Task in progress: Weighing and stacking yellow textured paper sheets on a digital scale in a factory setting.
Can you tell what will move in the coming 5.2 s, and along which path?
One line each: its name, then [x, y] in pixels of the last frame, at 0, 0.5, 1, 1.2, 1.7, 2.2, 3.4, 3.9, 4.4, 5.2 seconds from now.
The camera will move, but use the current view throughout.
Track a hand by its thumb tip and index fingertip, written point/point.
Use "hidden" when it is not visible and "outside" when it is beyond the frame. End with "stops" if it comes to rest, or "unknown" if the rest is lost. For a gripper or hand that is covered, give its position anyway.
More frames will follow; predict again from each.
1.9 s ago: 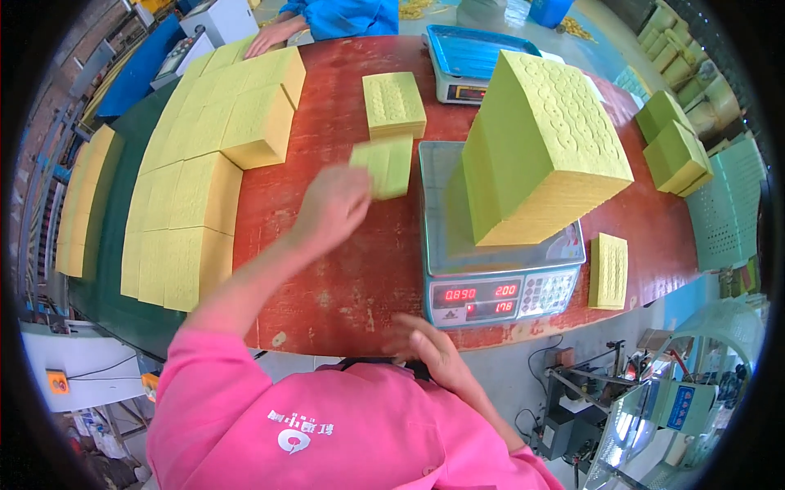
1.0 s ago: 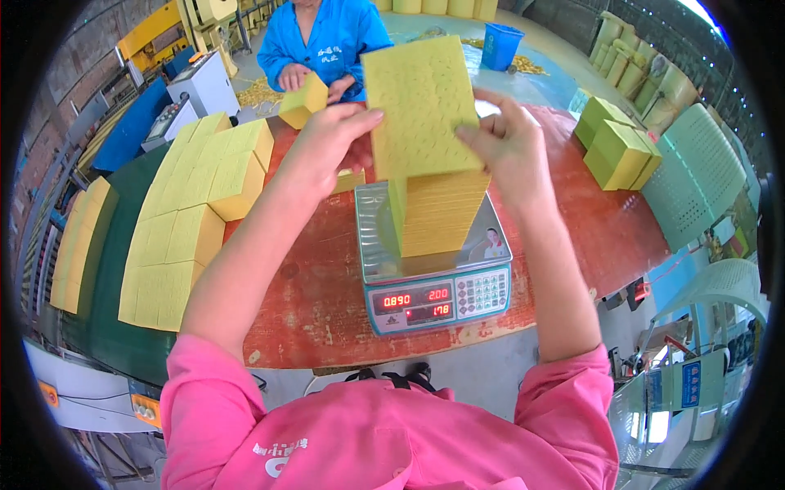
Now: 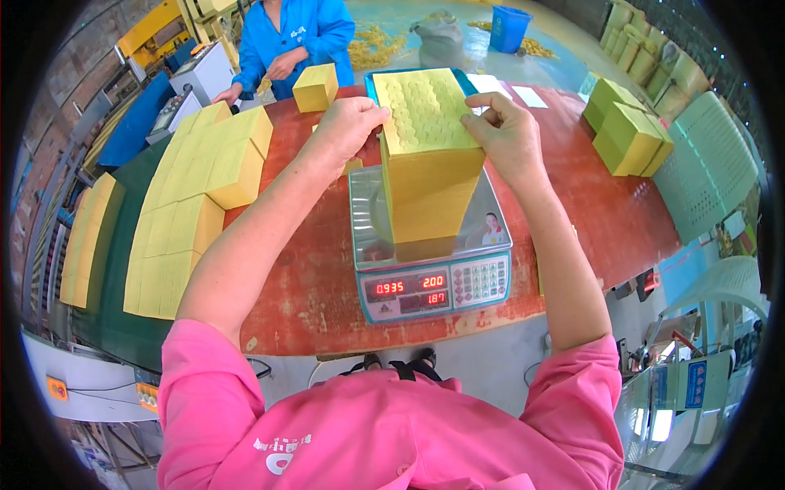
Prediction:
tall stack of yellow paper: [429, 175] [429, 175] [429, 175] [429, 175] [413, 165] [416, 187] [597, 142] [613, 146] stops
left hand: [390, 108]/[381, 128] [331, 168]/[335, 191] [257, 292]/[265, 301] [272, 289]/[281, 296] [347, 105]/[361, 132] [392, 151]/[402, 167] [610, 130]/[593, 138] [624, 135]/[606, 136] [417, 182]/[412, 187] [250, 164]/[232, 155]
right hand: [467, 121]/[472, 108] [497, 137]/[491, 126] [506, 200]/[496, 191] [495, 202]/[484, 194] [453, 139]/[439, 138] [480, 253]/[473, 241] [614, 176]/[611, 175] [606, 195]/[606, 182] [578, 204]/[569, 200] [320, 329]/[309, 319]

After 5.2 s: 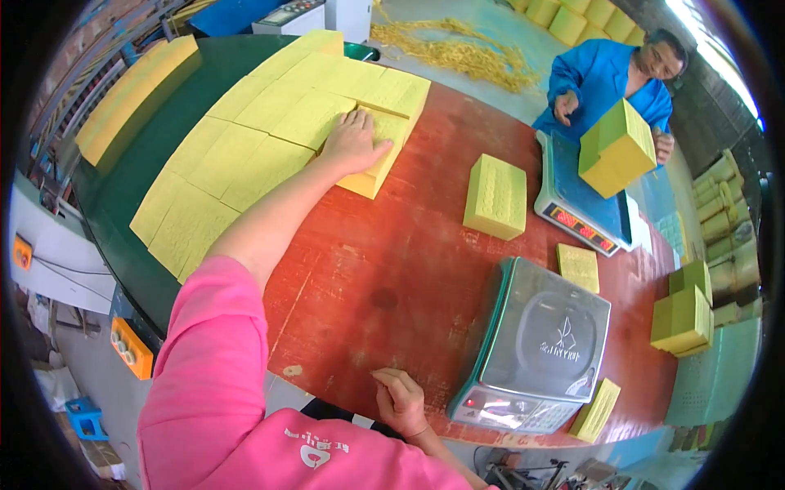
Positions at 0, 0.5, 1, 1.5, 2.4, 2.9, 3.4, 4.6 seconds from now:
block of yellow paper: [369, 152] [384, 311] [376, 414] [574, 346] [567, 357] stops
block of yellow paper: [397, 97] [397, 97] [397, 97] [397, 97] [399, 132] [368, 393] [355, 402] [628, 352]
left hand: [389, 146]/[368, 118] [390, 331]/[380, 278] [358, 429]/[363, 394] [536, 347]/[549, 343] [430, 138]/[426, 107] [338, 434]/[373, 415] [313, 418]/[335, 398] [645, 344]/[613, 309]
right hand: [384, 388]/[379, 376] [364, 431]/[355, 417] outside/[430, 451] [587, 379]/[610, 349] [422, 353]/[435, 330] [408, 386]/[411, 359] [390, 425]/[400, 397] [631, 355]/[622, 333]

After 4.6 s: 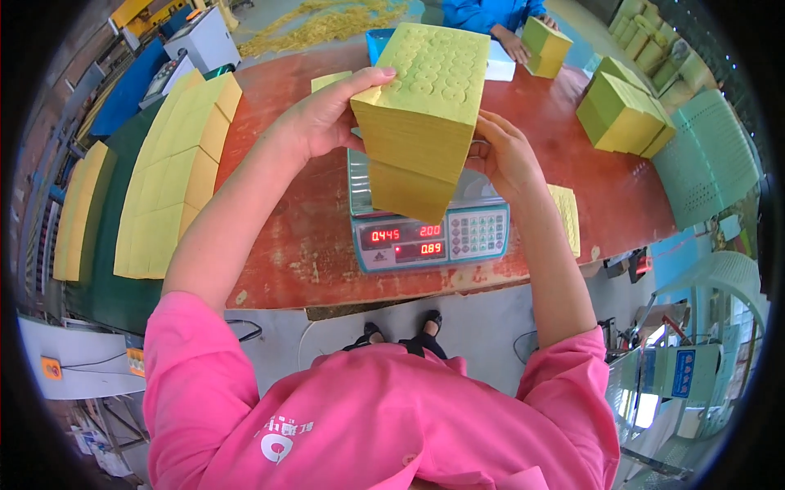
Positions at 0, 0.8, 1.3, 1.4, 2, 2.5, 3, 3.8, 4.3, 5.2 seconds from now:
block of yellow paper: [411, 194] [411, 194] [410, 192] [423, 178] [426, 152] stops
block of yellow paper: [423, 98] [415, 112] [415, 111] [425, 98] [428, 89] stops
thin sheaf of yellow paper: hidden hidden hidden hidden hidden hidden hidden [336, 94] [336, 94] [315, 269]
left hand: [392, 71]/[399, 87] [390, 80]/[395, 99] [362, 114]/[389, 117] [373, 113]/[399, 115] [274, 222]/[304, 203] [299, 279]/[321, 270] [291, 231]/[309, 224] [339, 117]/[336, 105] [338, 118]/[335, 110] [304, 308]/[306, 293]
right hand: [478, 117]/[462, 109] [472, 129]/[460, 127] [477, 128]/[463, 120] [476, 118]/[456, 112] [520, 202]/[500, 192] [510, 232]/[495, 226] [495, 243]/[481, 239] [364, 304]/[356, 295] [364, 306]/[356, 298] [350, 287]/[337, 298]

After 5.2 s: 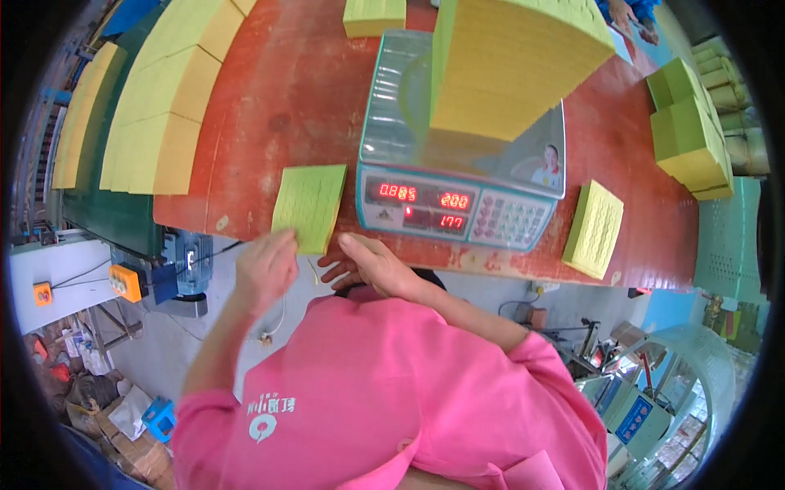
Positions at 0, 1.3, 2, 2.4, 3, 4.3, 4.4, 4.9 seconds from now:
thin sheaf of yellow paper: [308, 208] outside outside hidden hidden hidden hidden hidden
few yellow paper sheets: hidden hidden hidden hidden hidden [469, 132] [428, 180] [332, 45]
left hand: [288, 251]/[292, 238] outside outside [235, 149]/[253, 156] [254, 142]/[278, 151] [426, 249]/[434, 234] [389, 276]/[394, 255] [299, 55]/[310, 48]
right hand: [343, 240]/[328, 243] outside [592, 18]/[588, 7] [621, 114]/[609, 98] [573, 91]/[559, 80] [536, 223]/[478, 169] [460, 226]/[425, 182] [415, 217]/[404, 188]

